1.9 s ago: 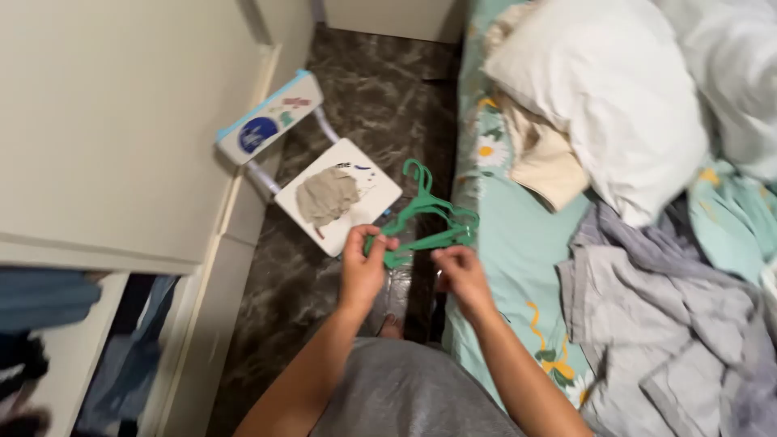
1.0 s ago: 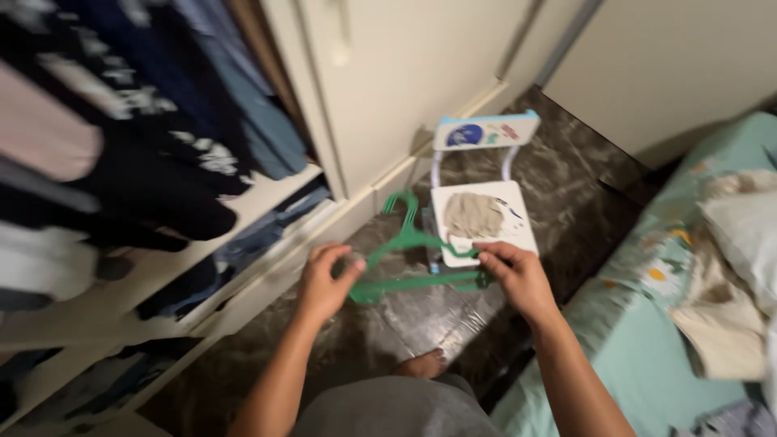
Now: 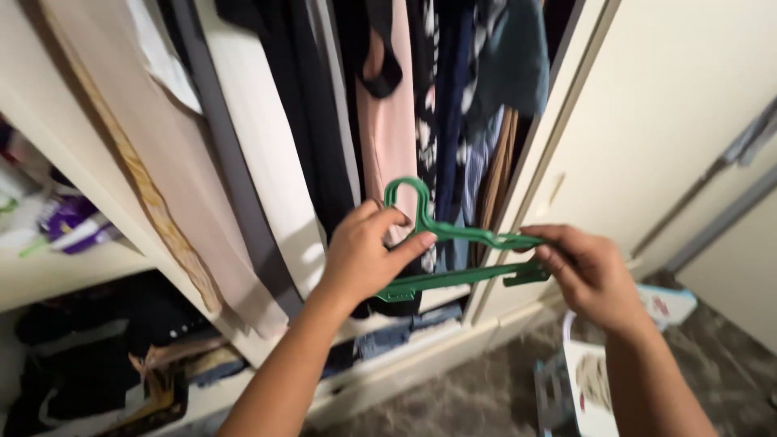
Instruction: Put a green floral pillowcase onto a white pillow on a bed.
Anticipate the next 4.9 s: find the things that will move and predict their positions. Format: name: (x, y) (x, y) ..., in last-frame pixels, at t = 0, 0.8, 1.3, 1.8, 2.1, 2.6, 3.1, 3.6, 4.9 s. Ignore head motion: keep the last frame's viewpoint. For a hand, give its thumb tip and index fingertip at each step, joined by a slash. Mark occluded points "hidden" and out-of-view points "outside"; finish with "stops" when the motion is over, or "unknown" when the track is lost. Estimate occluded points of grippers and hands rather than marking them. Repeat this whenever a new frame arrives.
bunch of green plastic hangers: (452, 249) outside outside outside outside outside outside hidden hidden
blue-gray garment with leopard-print top: (507, 67) (507, 67) (507, 67) (482, 21) (477, 21) (463, 9) (465, 43) (446, 44) (444, 31)
left hand: (431, 240)/(404, 227) (320, 43)/(286, 13) (437, 72)/(420, 37) (478, 7)/outside outside outside outside outside outside
right hand: (539, 249)/(526, 233) outside outside outside outside outside outside outside outside

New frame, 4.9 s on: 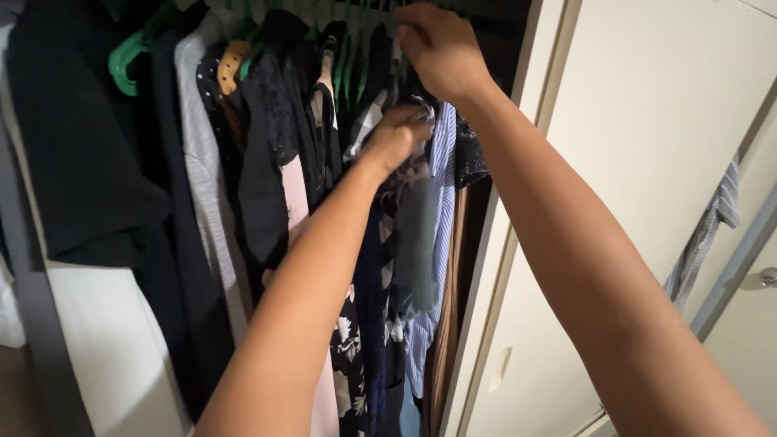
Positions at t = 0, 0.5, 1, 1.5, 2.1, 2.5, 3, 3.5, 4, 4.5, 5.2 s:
blue-gray garment with leopard-print top: (416, 231) (401, 230) (379, 225) (388, 242) (399, 232) (417, 238) (432, 228) (434, 228) (404, 204) (403, 190) (456, 185)
left hand: (428, 127)/(431, 113) (413, 109)/(427, 112) (375, 122)/(382, 99) (387, 116)/(380, 116) (375, 88)/(384, 84) (408, 63)/(417, 91) (420, 137)/(387, 117) (417, 127)/(420, 127) (434, 29)/(421, 29) (425, 23)/(415, 30) (433, 94)/(426, 69)
right hand: (403, 30)/(400, 13) (400, 34)/(397, 21) (414, 33)/(405, 22) (401, 32)/(397, 16) (387, 32)/(384, 13) (394, 34)/(376, 20) (407, 36)/(398, 7) (414, 39)/(398, 16) (446, 30)/(416, 47) (432, 63)/(431, 55) (416, 45)/(424, 27)

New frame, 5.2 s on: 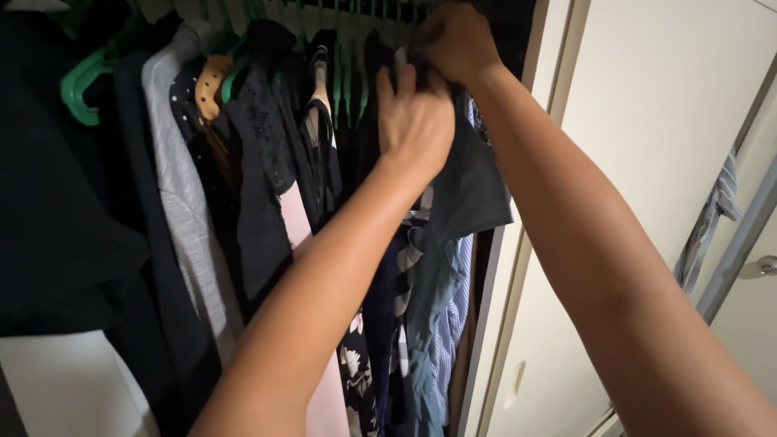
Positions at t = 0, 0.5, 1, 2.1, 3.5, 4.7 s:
blue-gray garment with leopard-print top: (461, 194) (479, 186) (477, 194) (477, 194) hidden hidden
left hand: (438, 103)/(430, 76) (444, 119)/(433, 102) (440, 267)/(447, 231) outside outside outside
right hand: (418, 48)/(425, 29) (484, 75)/(474, 57) (504, 202)/(538, 151) outside outside outside

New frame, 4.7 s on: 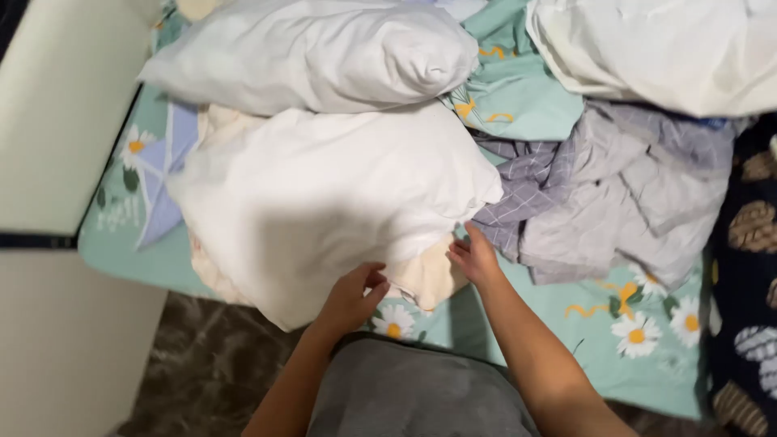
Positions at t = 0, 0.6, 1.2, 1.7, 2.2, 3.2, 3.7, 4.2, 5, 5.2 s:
white pillow: (334, 200) (340, 179) (573, 192) (581, 210) stops
green floral pillowcase: (510, 79) (510, 79) (510, 79) (510, 79) (510, 79) (509, 32) (492, 83) (476, 97) (455, 163) (472, 165)
left hand: (383, 285)/(381, 268) (386, 214)/(379, 189) (461, 217)/(460, 174) (432, 234)/(423, 202) (431, 197)/(418, 173) (451, 149)/(445, 152) (429, 131)/(430, 145) (451, 106)/(457, 82) (383, 109)/(415, 114) (399, 119)/(427, 120)
right hand: (469, 225)/(464, 230) (437, 198)/(432, 189) (616, 260)/(636, 224) (542, 212)/(545, 203) (504, 102)/(503, 88) (492, 122)/(497, 113) (478, 205)/(473, 202) (493, 225)/(486, 221) (529, 177)/(523, 175) (567, 173)/(559, 167)

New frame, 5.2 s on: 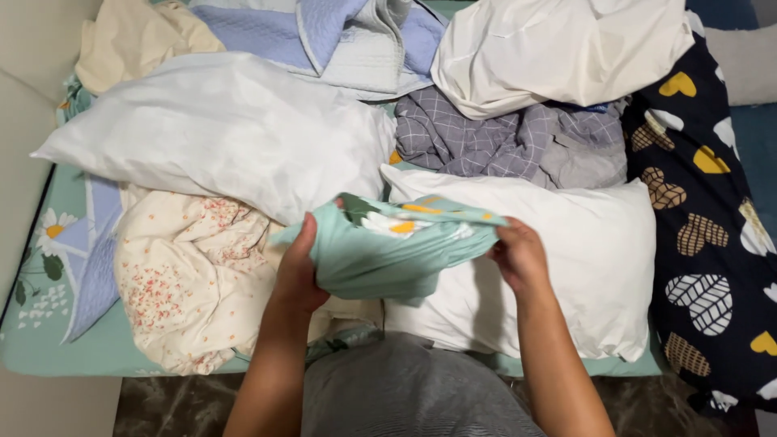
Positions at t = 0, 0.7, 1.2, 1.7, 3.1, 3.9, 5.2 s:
green floral pillowcase: (395, 246) (387, 251) (364, 240) (388, 241) (404, 258) (394, 225) (398, 257)
left hand: (308, 215)/(343, 204) (310, 206)/(314, 182) (331, 234)/(333, 232) (365, 229)/(387, 224) (331, 239)/(333, 227) (339, 172)/(342, 154) (341, 246)/(325, 238)
right hand: (499, 227)/(491, 221) (424, 243)/(407, 237) (458, 232)/(461, 224) (415, 251)/(404, 245) (533, 231)/(532, 227) (427, 289)/(442, 266) (512, 221)/(525, 215)

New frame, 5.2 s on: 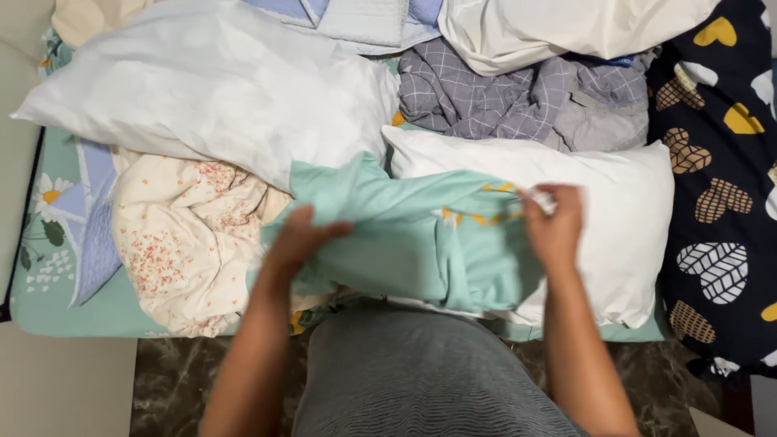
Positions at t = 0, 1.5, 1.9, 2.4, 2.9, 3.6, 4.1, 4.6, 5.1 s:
green floral pillowcase: (407, 237) (413, 233) (412, 232) (414, 231) (410, 235) (402, 231) (412, 228) (456, 221) (444, 230)
left hand: (346, 224)/(329, 215) (414, 221)/(404, 205) (410, 237)/(410, 217) (420, 253)/(418, 218) (361, 199)/(359, 189) (348, 196)/(348, 188) (379, 211)/(370, 199) (326, 196)/(327, 190) (439, 247)/(437, 216)
right hand: (528, 196)/(542, 189) (460, 247)/(468, 198) (443, 229)/(457, 182) (439, 255)/(429, 221) (498, 212)/(497, 212) (452, 242)/(458, 209) (495, 208)/(495, 195) (621, 194)/(631, 184) (503, 222)/(520, 193)

